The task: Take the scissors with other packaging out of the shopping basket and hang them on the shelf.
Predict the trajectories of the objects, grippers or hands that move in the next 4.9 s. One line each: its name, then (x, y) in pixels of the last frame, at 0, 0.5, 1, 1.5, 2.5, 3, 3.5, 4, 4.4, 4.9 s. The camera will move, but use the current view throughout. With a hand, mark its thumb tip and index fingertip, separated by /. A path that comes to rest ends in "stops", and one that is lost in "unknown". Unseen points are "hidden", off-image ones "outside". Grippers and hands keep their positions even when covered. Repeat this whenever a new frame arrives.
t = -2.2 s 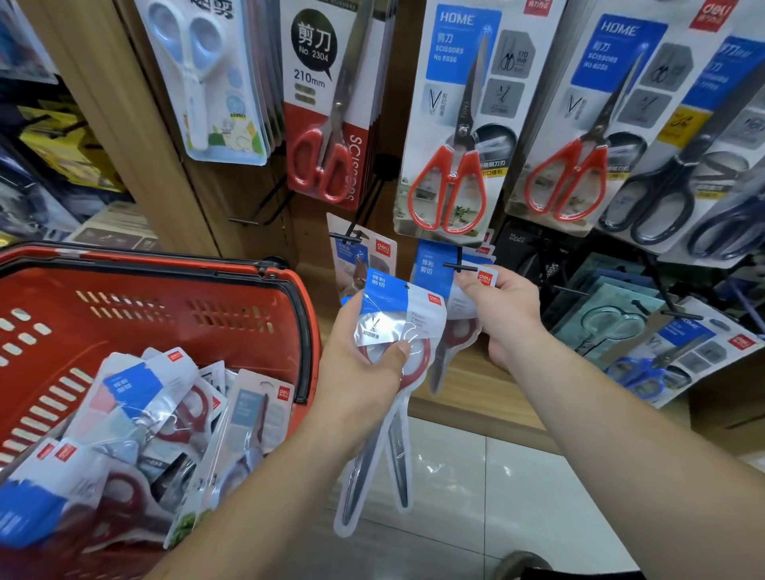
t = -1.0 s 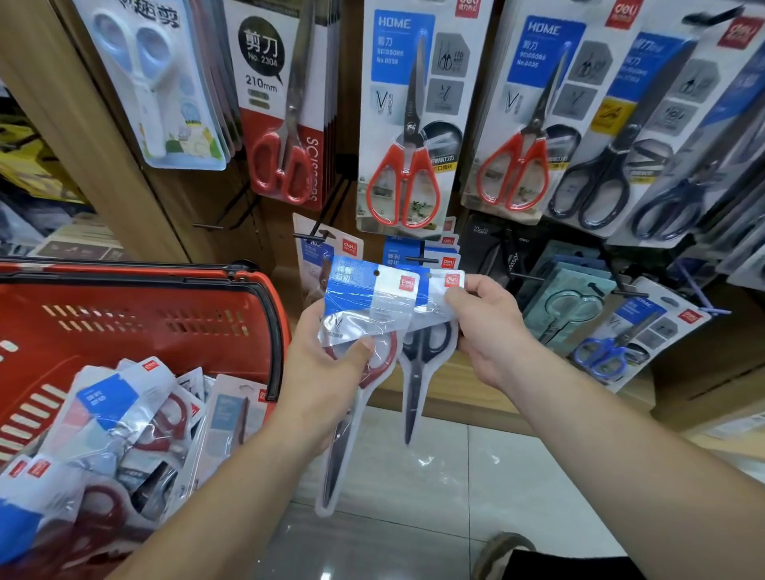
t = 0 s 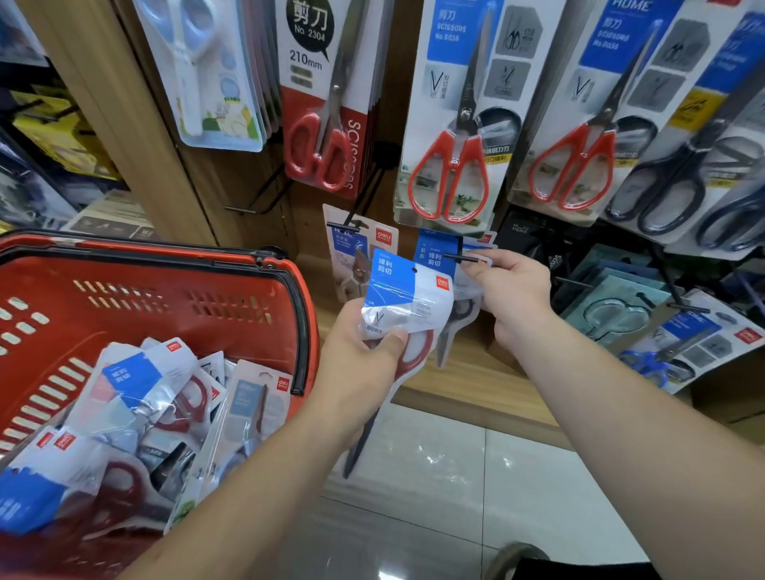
black-handled scissors pack: (455, 301) (461, 254) hidden hidden hidden hidden hidden hidden hidden hidden
red-handled scissors pack: (404, 335) (440, 329) (430, 313) (440, 311) (459, 268) stops
light blue kitchen scissors pack: (239, 437) (239, 437) (239, 437) (239, 437) (239, 437) (239, 437) (239, 437) (231, 485) (200, 448) (119, 366)
left hand: (403, 328)/(391, 298) (447, 308)/(442, 298) (434, 265)/(429, 264) (446, 261)/(444, 256) (315, 306)/(324, 295) (182, 507)/(174, 513) (202, 441)/(187, 435) (241, 444)/(230, 437) (188, 417)/(175, 413) (47, 313)/(41, 306)
right hand: (467, 257)/(466, 254) (469, 286)/(471, 279) (477, 259)/(470, 269) (485, 260)/(481, 265) (409, 298)/(410, 309) (191, 403)/(214, 408) (192, 375)/(205, 377) (205, 361)/(220, 373) (206, 337)/(207, 311) (128, 298)/(150, 303)

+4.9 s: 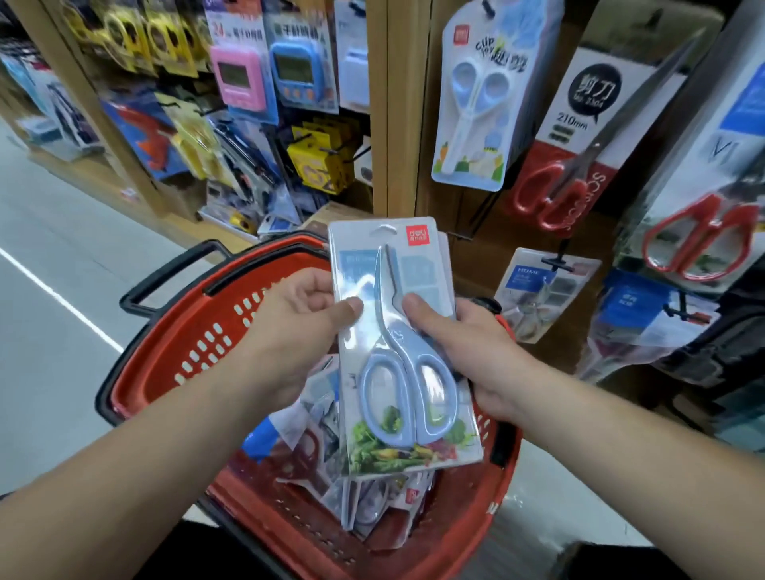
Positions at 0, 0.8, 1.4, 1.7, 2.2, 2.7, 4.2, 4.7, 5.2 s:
light blue kitchen scissors pack: (400, 349) (610, 389) (665, 463) (610, 432) (549, 406) (572, 385) (515, 354) (548, 348) (548, 336)
light blue kitchen scissors pack: (447, 269) (476, 353) (506, 391) (457, 365) (428, 356) (467, 348) (454, 342) (452, 346) (456, 355)
left hand: (354, 299)/(350, 293) (510, 307)/(516, 290) (548, 374)/(545, 362) (483, 347)/(481, 332) (430, 328)/(433, 317) (476, 314)/(471, 315) (497, 319)/(499, 310) (460, 297)/(465, 313) (453, 291)/(456, 296)
right hand: (407, 299)/(406, 304) (632, 341)/(639, 320) (665, 389)/(662, 370) (614, 346)/(604, 345) (572, 329)/(569, 323) (611, 312)/(611, 309) (538, 307)/(554, 317) (573, 304)/(586, 301) (571, 291)/(581, 280)

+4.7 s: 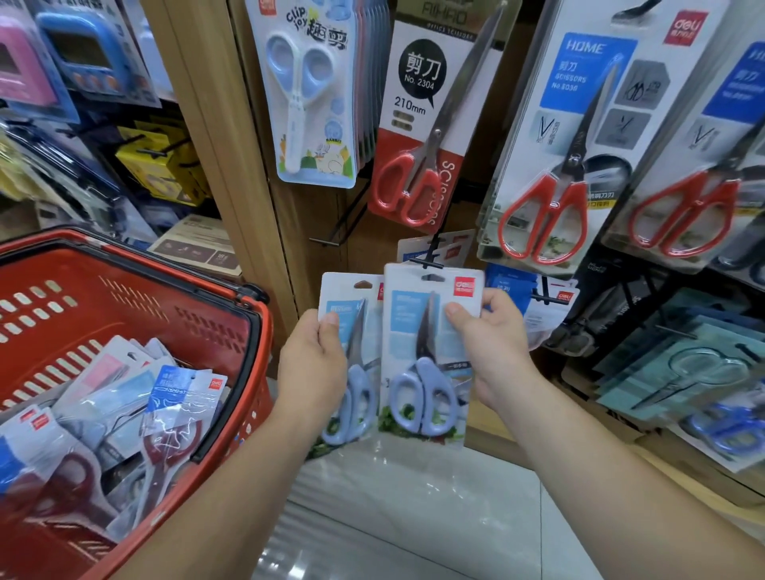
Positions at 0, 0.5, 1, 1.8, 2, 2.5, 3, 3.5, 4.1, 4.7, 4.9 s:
light blue kitchen scissors pack: (428, 355) (427, 342) (434, 301) (439, 245) (439, 245) hidden hidden hidden hidden hidden hidden
light blue kitchen scissors pack: (349, 361) (352, 371) (383, 360) (415, 339) (419, 315) (417, 303) stops
red-handled scissors pack: (174, 428) (174, 428) (174, 428) (174, 428) (174, 428) (174, 428) (174, 428) (172, 441) (178, 444) (146, 443) (136, 398)
red-handled scissors packs: (50, 476) (50, 476) (50, 476) (50, 476) (50, 476) (50, 476) (50, 476) (84, 486) (92, 489) (78, 453) (113, 446)
left hand: (331, 312)/(340, 329) (318, 307)/(326, 312) (360, 303)/(365, 301) (392, 280)/(398, 271) (393, 272)/(396, 271) (360, 299)/(363, 279) (122, 529)/(109, 571) (42, 441)/(38, 425) (23, 482)/(30, 459) (31, 443)/(36, 439) (57, 427)/(40, 429)
right hand: (451, 302)/(462, 297) (448, 288)/(455, 276) (455, 276)/(447, 291) (456, 296)/(453, 312) (457, 297)/(451, 310) (384, 302)/(380, 334) (125, 420)/(152, 429) (177, 400)/(201, 388) (173, 433)/(214, 404) (166, 412)/(169, 403) (121, 376)/(136, 379)

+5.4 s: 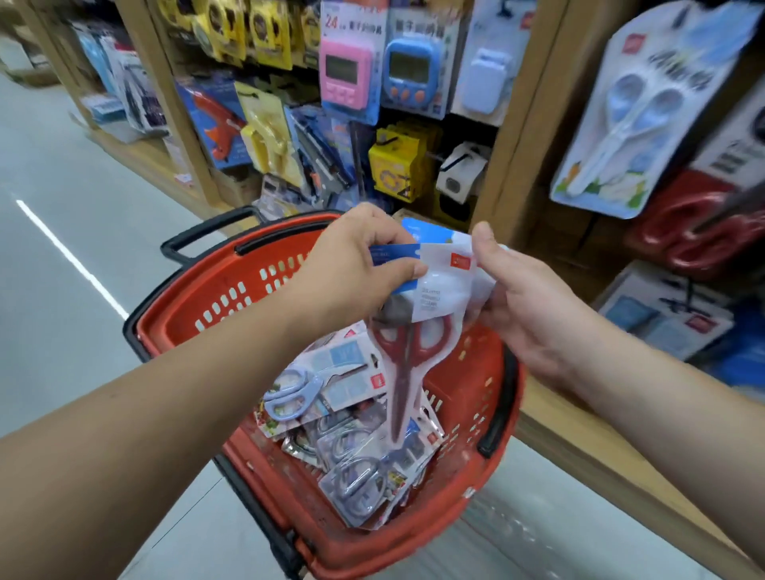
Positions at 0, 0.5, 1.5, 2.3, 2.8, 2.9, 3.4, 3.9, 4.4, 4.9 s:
red-handled scissors pack: (476, 277) outside (709, 388) (707, 333) (749, 368) (742, 378) (714, 365) (709, 357) (718, 346) outside
red-handled scissors packs: (416, 321) (616, 294) (590, 369) (601, 368) (607, 369) (609, 375) (597, 367) (598, 350) (600, 354) (631, 348)
left hand: (428, 265)/(420, 262) (699, 184)/(693, 174) (630, 325)/(626, 330) (638, 320)/(634, 324) (642, 320)/(654, 319) (639, 320)/(658, 320) (641, 321)/(648, 319) (626, 315)/(631, 312) (635, 322)/(634, 317) (661, 307)/(659, 307)
right hand: (469, 242)/(442, 255) (763, 242)/outside (695, 338)/(699, 335) (699, 321)/(692, 325) (692, 347)/(696, 353) (697, 344)/(708, 362) (692, 327)/(697, 338) (699, 331)/(703, 333) (703, 322)/(707, 327) (708, 339)/(717, 346)

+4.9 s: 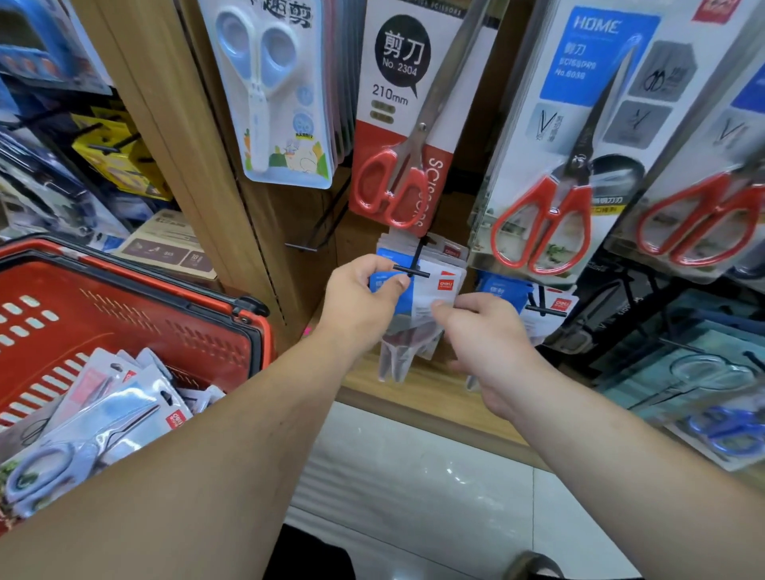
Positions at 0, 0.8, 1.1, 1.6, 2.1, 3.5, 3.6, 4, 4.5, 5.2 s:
light blue kitchen scissors pack: (86, 445) (86, 445) (86, 445) (86, 445) (86, 445) (139, 495) (147, 492) (126, 472) (184, 431) (178, 423)
pink kitchen scissors packs: (86, 389) (86, 389) (86, 389) (86, 389) (86, 389) (86, 389) (86, 389) (86, 389) (86, 389) (63, 420)
left hand: (403, 273)/(404, 272) (395, 269)/(406, 259) (396, 277)/(374, 278) (398, 291)/(399, 288) (268, 330)/(274, 320) (151, 485)/(130, 448) (145, 483)/(140, 464) (117, 465)/(133, 462) (200, 486)/(181, 465) (103, 414)/(104, 408)
right hand: (439, 297)/(441, 304) (429, 294)/(426, 301) (424, 304)/(422, 319) (433, 316)/(445, 294) (338, 321)/(341, 338) (145, 443)/(167, 426) (146, 435)/(167, 403) (143, 402)/(150, 398) (200, 384)/(184, 369) (182, 382)/(186, 369)

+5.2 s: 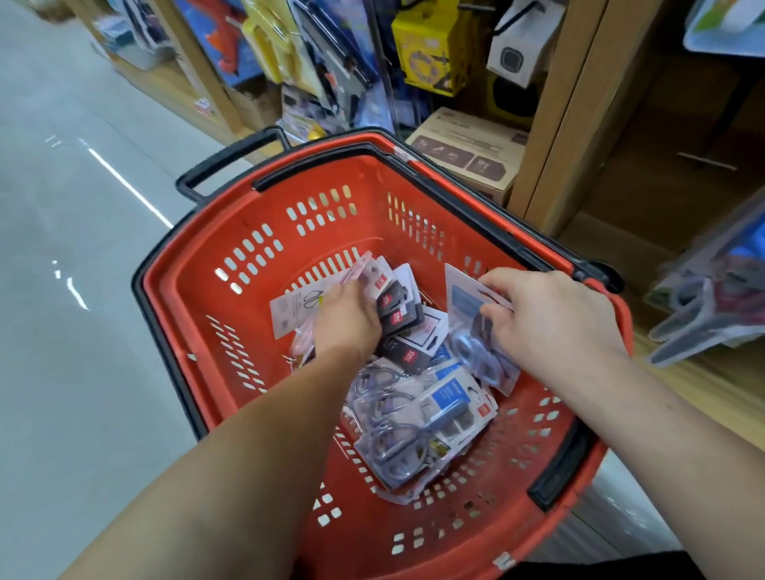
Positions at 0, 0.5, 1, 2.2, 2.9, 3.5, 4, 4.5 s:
light blue kitchen scissors pack: (480, 332) (471, 327) (473, 324) (498, 326) outside outside outside outside
pink kitchen scissors packs: (341, 293) (367, 298) (370, 317) (385, 348) hidden outside outside outside
left hand: (371, 298)/(366, 293) (371, 313)/(350, 312) (391, 323)/(349, 277) (396, 309)/(390, 310) outside outside (750, 267)/(757, 269) (756, 290)/outside
right hand: (487, 292)/(486, 280) (478, 290)/(475, 280) (479, 287)/(473, 277) (509, 271)/(497, 259) unknown

